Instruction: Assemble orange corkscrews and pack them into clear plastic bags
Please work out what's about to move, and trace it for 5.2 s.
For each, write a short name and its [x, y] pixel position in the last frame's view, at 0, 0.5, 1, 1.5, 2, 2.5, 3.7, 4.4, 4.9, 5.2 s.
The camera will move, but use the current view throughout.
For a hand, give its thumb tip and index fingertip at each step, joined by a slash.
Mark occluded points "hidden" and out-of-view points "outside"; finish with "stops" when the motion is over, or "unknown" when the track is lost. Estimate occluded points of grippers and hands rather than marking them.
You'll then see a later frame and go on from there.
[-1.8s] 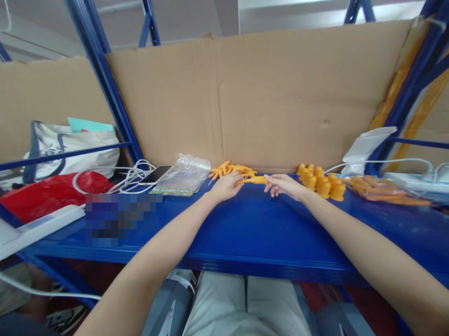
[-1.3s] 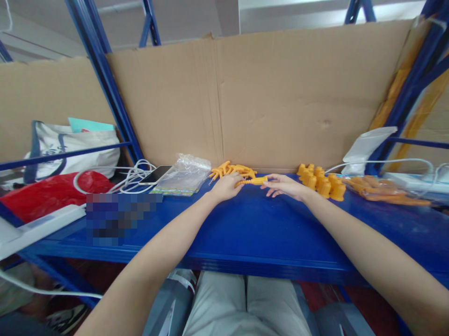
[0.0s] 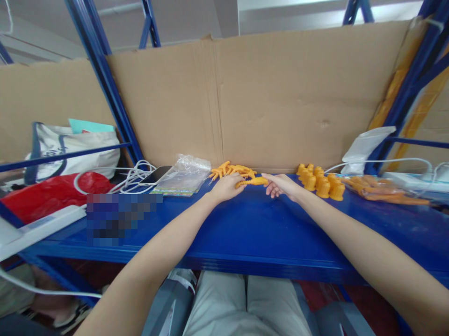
orange corkscrew with sleeve: [255, 181] [254, 181] [254, 181] [254, 180] [281, 170] [281, 177] [286, 173] [288, 174] [286, 173] [292, 176]
right hand: [260, 173]/[264, 186] [259, 177]/[260, 181] [259, 178]/[259, 181] [259, 177]/[260, 182] [281, 174]/[280, 167] [286, 179]/[280, 175] [285, 183]/[286, 181] [288, 183]/[287, 181] [286, 179]/[287, 177] [300, 172]/[301, 171]

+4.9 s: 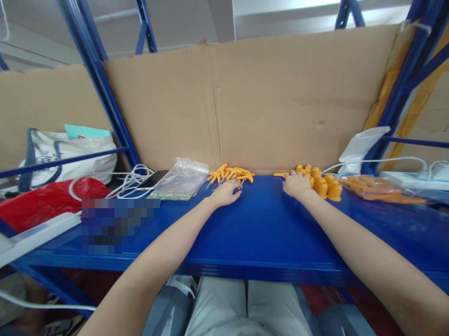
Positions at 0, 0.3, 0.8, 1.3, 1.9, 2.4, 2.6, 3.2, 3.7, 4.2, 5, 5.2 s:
orange corkscrew handle with metal spiral: [239, 185] [237, 185] [237, 189] [234, 193] [243, 194] [240, 187] stops
orange plastic corkscrew sleeve: hidden hidden [294, 191] [271, 186] [272, 183] [265, 185] [265, 184] [261, 182] [260, 180] [259, 183] stops
left hand: [240, 191]/[243, 191] [235, 190]/[240, 185] [233, 190]/[238, 185] [234, 191]/[243, 188] [236, 193]/[240, 193] [235, 188]/[238, 185] [235, 187]/[236, 185] [240, 187]/[242, 183] stops
right hand: [284, 181]/[285, 178] [298, 173]/[299, 172] [290, 176]/[291, 176] [272, 183]/[267, 181] [267, 187]/[271, 188] [267, 187]/[264, 184] [267, 187]/[264, 184] [260, 185]/[253, 179] [262, 183]/[261, 177] [261, 179]/[262, 183] [263, 177]/[266, 187] [264, 173]/[264, 189]

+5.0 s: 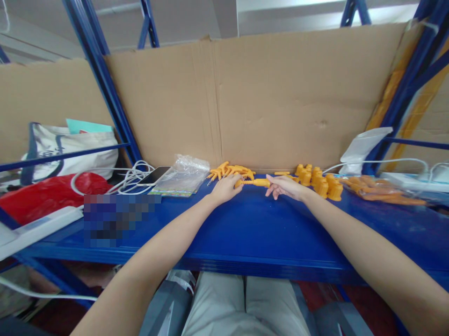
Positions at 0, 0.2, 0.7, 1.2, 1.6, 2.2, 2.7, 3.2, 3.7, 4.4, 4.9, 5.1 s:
orange corkscrew handle with metal spiral: [242, 182] [242, 182] [242, 182] [241, 181] [241, 181] [241, 181] [241, 181] [242, 182] [243, 180] [244, 177] [276, 169] [277, 172]
orange plastic corkscrew sleeve: [262, 183] [262, 182] [260, 180] [259, 180] [260, 180] [260, 180] [260, 181] [259, 182] [259, 181] [263, 176] [284, 174] [283, 177]
right hand: [263, 175]/[266, 186] [265, 171]/[265, 187] [265, 183]/[262, 178] [263, 183]/[261, 180] [263, 181]/[262, 179] [261, 181]/[261, 179] [261, 171]/[265, 187] [258, 178]/[261, 185] [259, 175]/[262, 185] [265, 171]/[264, 174] [282, 176]/[281, 171] [284, 178]/[281, 176]

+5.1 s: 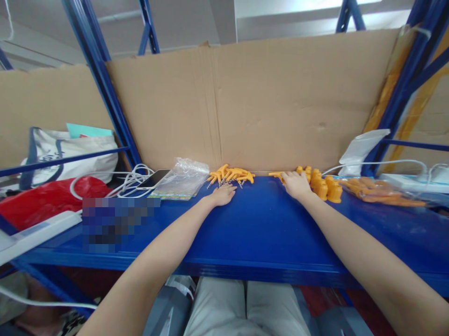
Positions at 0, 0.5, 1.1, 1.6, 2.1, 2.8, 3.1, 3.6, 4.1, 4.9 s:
orange corkscrew handle with metal spiral: hidden hidden hidden hidden [232, 180] [233, 197] [243, 194] [243, 190] [243, 192] [244, 194]
left hand: [235, 191]/[237, 187] [232, 190]/[236, 190] [232, 190]/[233, 186] [234, 189]/[234, 187] [229, 184]/[232, 185] [240, 176]/[241, 176] [250, 199]/[249, 195] [244, 194]/[246, 190] [242, 193]/[245, 192] [243, 194]/[242, 197]
right hand: [283, 181]/[281, 178] [283, 186]/[280, 179] [282, 186]/[280, 179] [282, 186]/[280, 178] [283, 187]/[279, 178] [282, 187]/[278, 179] [283, 187]/[279, 179] [282, 186]/[279, 178] [282, 187]/[277, 179] [303, 178]/[302, 176]

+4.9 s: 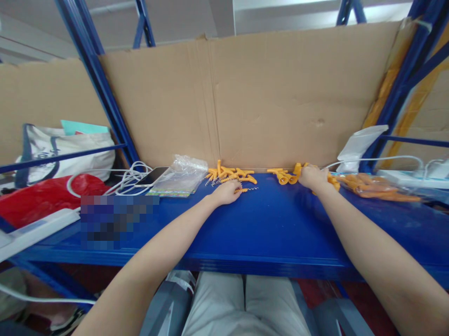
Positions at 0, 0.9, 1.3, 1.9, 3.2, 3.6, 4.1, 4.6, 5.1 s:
orange corkscrew handle with metal spiral: [243, 190] [243, 190] [243, 187] [244, 188] [241, 181] stops
orange plastic corkscrew sleeve: [298, 170] [271, 183] [265, 183] [258, 186] [258, 179] stops
left hand: [241, 191]/[241, 193] [242, 190]/[242, 193] [242, 188]/[243, 190] [243, 189]/[243, 190] [243, 185]/[243, 176] [243, 186]/[238, 174] [240, 186]/[239, 181] stops
right hand: [301, 174]/[300, 173] [269, 179]/[269, 174] [270, 185]/[265, 182] [262, 187]/[258, 183] [260, 182]/[260, 177] [260, 183]/[259, 177] [261, 182]/[261, 177] [261, 184]/[260, 177] [259, 185]/[260, 182]

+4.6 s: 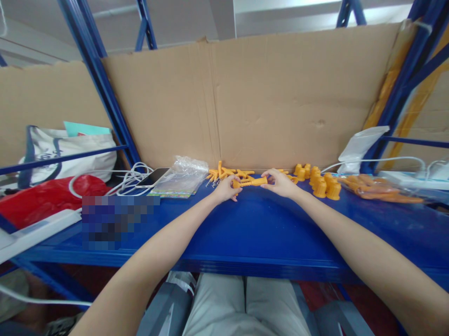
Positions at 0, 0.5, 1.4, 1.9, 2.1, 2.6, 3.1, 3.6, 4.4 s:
right hand: [261, 185]/[260, 178] [260, 186]/[261, 183] [263, 171]/[266, 187] [262, 175]/[263, 186] [265, 169]/[264, 188] [262, 175]/[265, 183] [261, 177]/[259, 179] [260, 174]/[264, 184] [262, 183]/[261, 180]

